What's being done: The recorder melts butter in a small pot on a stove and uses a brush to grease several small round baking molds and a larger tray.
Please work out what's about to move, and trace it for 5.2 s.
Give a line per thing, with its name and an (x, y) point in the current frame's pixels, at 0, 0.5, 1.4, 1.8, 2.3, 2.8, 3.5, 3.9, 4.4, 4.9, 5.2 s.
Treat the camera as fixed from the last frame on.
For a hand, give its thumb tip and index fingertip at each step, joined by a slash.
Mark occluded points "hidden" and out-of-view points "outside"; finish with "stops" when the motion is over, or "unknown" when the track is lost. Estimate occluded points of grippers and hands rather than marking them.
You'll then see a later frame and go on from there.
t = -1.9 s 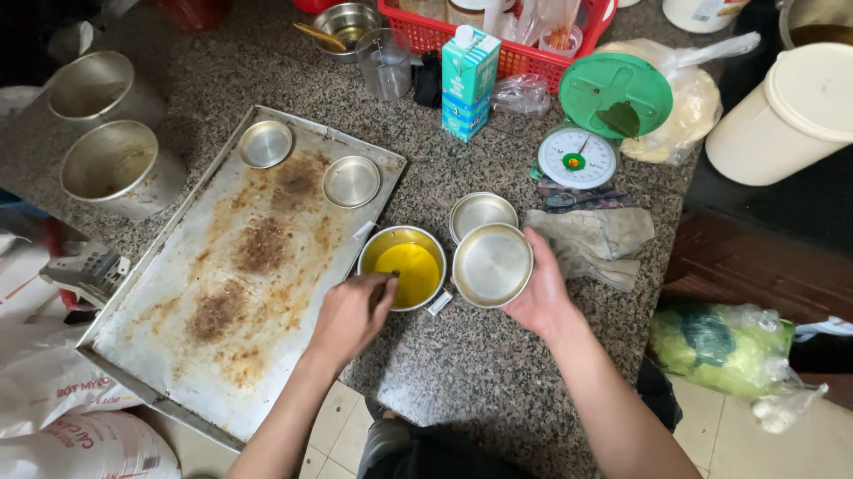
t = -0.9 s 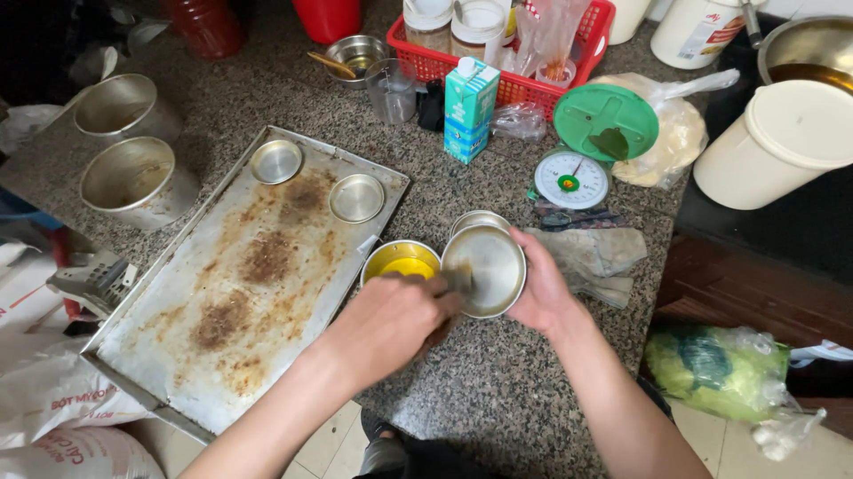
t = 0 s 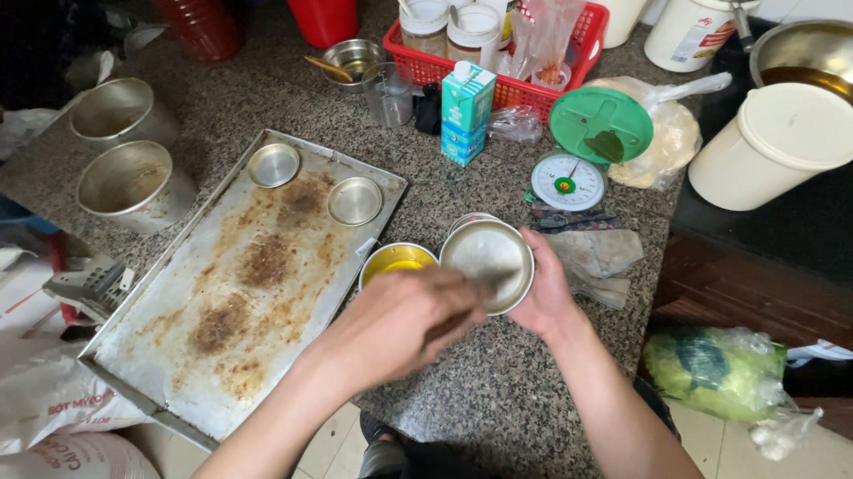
wooden-handled pastry brush: (477, 289) (488, 320) (487, 276) (467, 315) (432, 284) (231, 305) (204, 341) (216, 311) (274, 276) (424, 280) (464, 267)
small round metal baking mold: (486, 266) (500, 265) (494, 282) (497, 265) (449, 266) (370, 252) (335, 235) (320, 222) stops
small round metal baking mold: (476, 220) (476, 220) (476, 220) (476, 220) (476, 220) (476, 220) (476, 220) (476, 220) (494, 234) (554, 249) (628, 274)
left hand: (467, 317)/(490, 292) (492, 344)/(502, 327) (448, 324)/(498, 281) (458, 349)/(468, 344) (399, 336)/(432, 312) (234, 323)/(244, 298) (202, 355)/(207, 340) (211, 322)/(220, 311) (269, 290)/(277, 276) (434, 282)/(434, 276) (476, 274)/(466, 280)
right hand: (525, 229)/(473, 226) (544, 232)/(490, 218) (521, 240)/(472, 235) (536, 228)/(485, 220) (482, 226)/(433, 221) (401, 219)/(383, 229) (355, 241)/(357, 241) (395, 214)/(394, 205) (531, 245)/(540, 250) (577, 236)/(575, 243) (682, 252)/(618, 236)

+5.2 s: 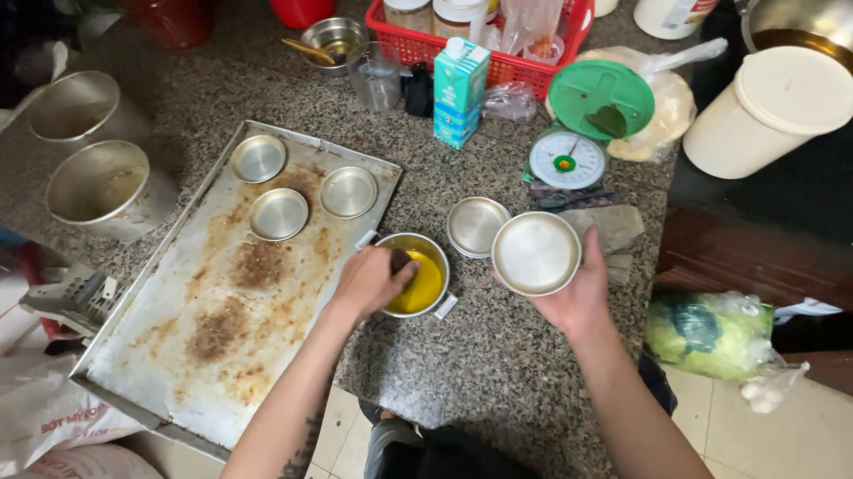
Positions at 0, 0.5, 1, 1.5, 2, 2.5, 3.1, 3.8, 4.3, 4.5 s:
wooden-handled pastry brush: (399, 261) (380, 263) (365, 300) (410, 326) (452, 321) (453, 300) (443, 293) (429, 347) (437, 361) (435, 297)
small round metal baking mold: (536, 253) (508, 277) (461, 294) (449, 317) (449, 299) (458, 295) (466, 299) (464, 301) (461, 294) (457, 297)
left hand: (410, 266)/(403, 274) (395, 264)/(397, 259) (369, 303)/(379, 288) (413, 330)/(418, 314) (449, 331)/(453, 332) (454, 327)/(460, 319) (439, 358)/(461, 324) (447, 373)/(450, 362) (455, 374)/(458, 374) (434, 326)/(443, 315)
right hand: (596, 226)/(542, 217) (545, 240)/(502, 241) (497, 252)/(462, 259) (483, 265)/(437, 267) (483, 257)/(451, 258) (486, 239)/(447, 249) (489, 244)/(445, 257) (488, 247)/(447, 264) (490, 237)/(450, 250) (482, 243)/(442, 252)

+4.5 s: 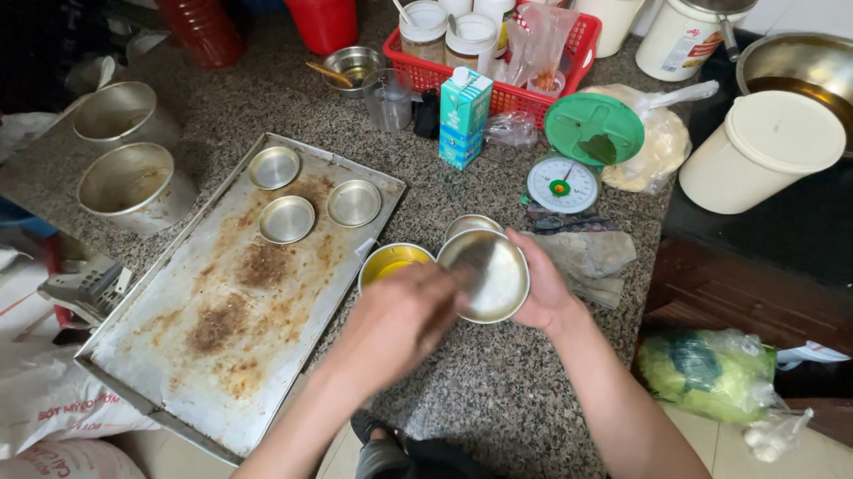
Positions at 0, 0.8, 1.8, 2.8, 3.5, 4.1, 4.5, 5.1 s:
wooden-handled pastry brush: (462, 271) (396, 260) (383, 245) (451, 271) (444, 304) (443, 280) (412, 291) (386, 321)
small round metal baking mold: (482, 275) (500, 270) (486, 266) (474, 268) (470, 255) (461, 258) (439, 259) (404, 267)
left hand: (460, 299)/(469, 290) (408, 261)/(404, 266) (386, 271)/(389, 245) (444, 292)/(455, 291) (457, 311)/(452, 323) (435, 308)/(436, 305) (393, 318)/(419, 313) (399, 341)/(401, 339)
right hand: (507, 230)/(467, 237) (529, 232)/(497, 243) (519, 226)/(486, 237) (498, 219)/(460, 231) (500, 214)/(465, 219) (493, 221)/(447, 212) (470, 223)/(426, 213) (435, 224)/(391, 224)

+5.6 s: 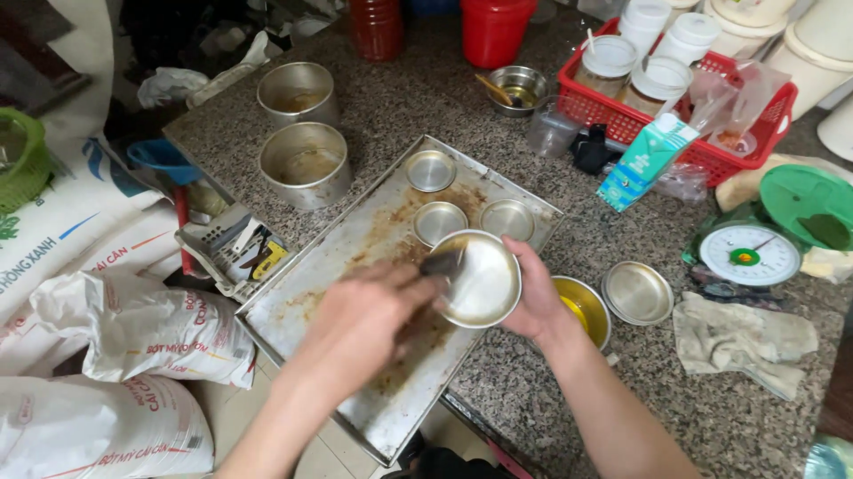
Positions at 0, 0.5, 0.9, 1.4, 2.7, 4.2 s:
wooden-handled pastry brush: (433, 269) (434, 286) (432, 260) (347, 299) (354, 316) (565, 310)
small round metal baking mold: (475, 278) (465, 274) (455, 276) (481, 290) (475, 295) (475, 295)
small round metal baking mold: (638, 293) (638, 293) (638, 293) (638, 293) (638, 293) (732, 289)
left hand: (411, 312)/(434, 282) (437, 302)/(450, 289) (431, 285)/(436, 279) (348, 307)/(353, 292) (349, 323)/(355, 310) (577, 313)/(570, 308)
right hand: (504, 241)/(451, 241) (498, 238)/(447, 234) (485, 234)/(443, 244) (513, 273)/(503, 274) (502, 261)/(530, 228) (681, 278)/(674, 283)

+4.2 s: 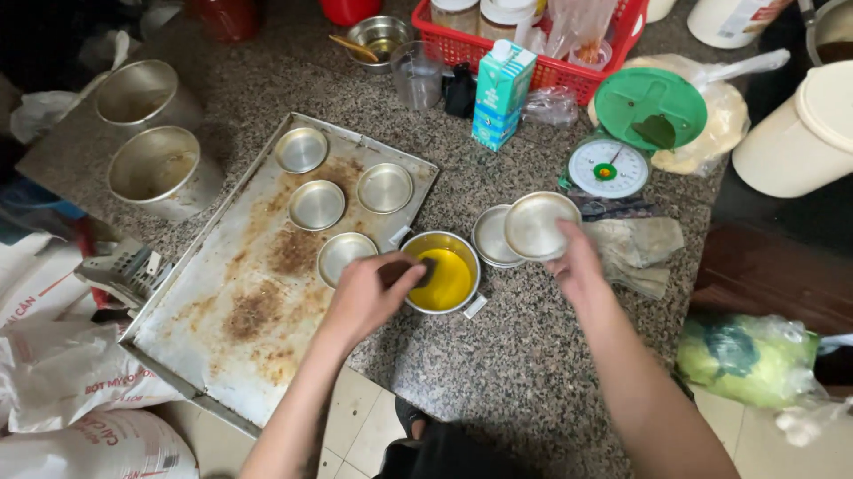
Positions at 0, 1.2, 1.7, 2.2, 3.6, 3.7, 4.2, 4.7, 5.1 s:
wooden-handled pastry brush: (411, 271) (421, 279) (417, 291) (456, 300) (485, 312) (452, 329) (467, 332) (481, 323) (458, 291)
small round metal baking mold: (542, 226) (528, 270) (516, 275) (493, 310) (479, 291) (480, 294) (484, 284) stops
left hand: (419, 272)/(420, 268) (427, 285)/(433, 277) (421, 299)/(428, 289) (451, 318)/(466, 303) (453, 353)/(495, 335) (460, 356)/(475, 344) (461, 360)/(480, 348) (473, 358)/(493, 341) (450, 318)/(470, 297)
right hand: (560, 220)/(564, 225) (557, 236)/(514, 238) (547, 239)/(509, 241) (516, 256)/(472, 262) (509, 233)/(465, 248) (506, 235)/(462, 247) (516, 229)/(471, 241) stops

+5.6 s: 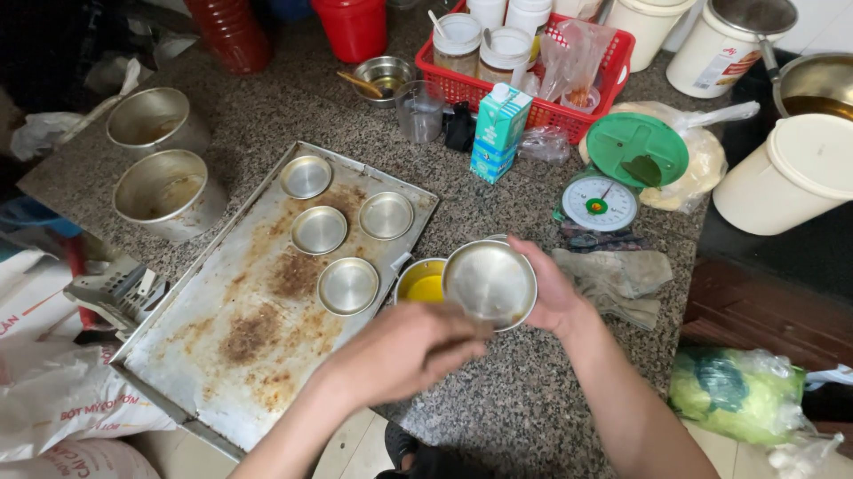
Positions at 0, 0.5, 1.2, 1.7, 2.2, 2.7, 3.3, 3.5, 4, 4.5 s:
wooden-handled pastry brush: (467, 333) (419, 266) (418, 274) (417, 296) (455, 318) (459, 301) (475, 295) (467, 328) (474, 304) (471, 264)
small round metal baking mold: (489, 285) (517, 262) (519, 283) (502, 279) (485, 290) (488, 283) (494, 276) (493, 271) (494, 268) (489, 278)
left hand: (476, 344)/(487, 348) (424, 268)/(432, 260) (433, 278)/(427, 283) (421, 303)/(425, 300) (452, 349)/(454, 338) (459, 323)/(466, 325) (467, 324)/(471, 330) (475, 337)/(475, 341) (468, 336)/(464, 335) (457, 289)/(470, 266)
right hand: (515, 241)/(476, 256) (559, 220)/(514, 229) (559, 246)/(517, 255) (540, 240)/(500, 248) (513, 249)/(470, 257) (514, 235)/(476, 247) (523, 235)/(485, 239) (526, 236)/(487, 238) (536, 239)/(484, 236) (525, 244)/(477, 236)

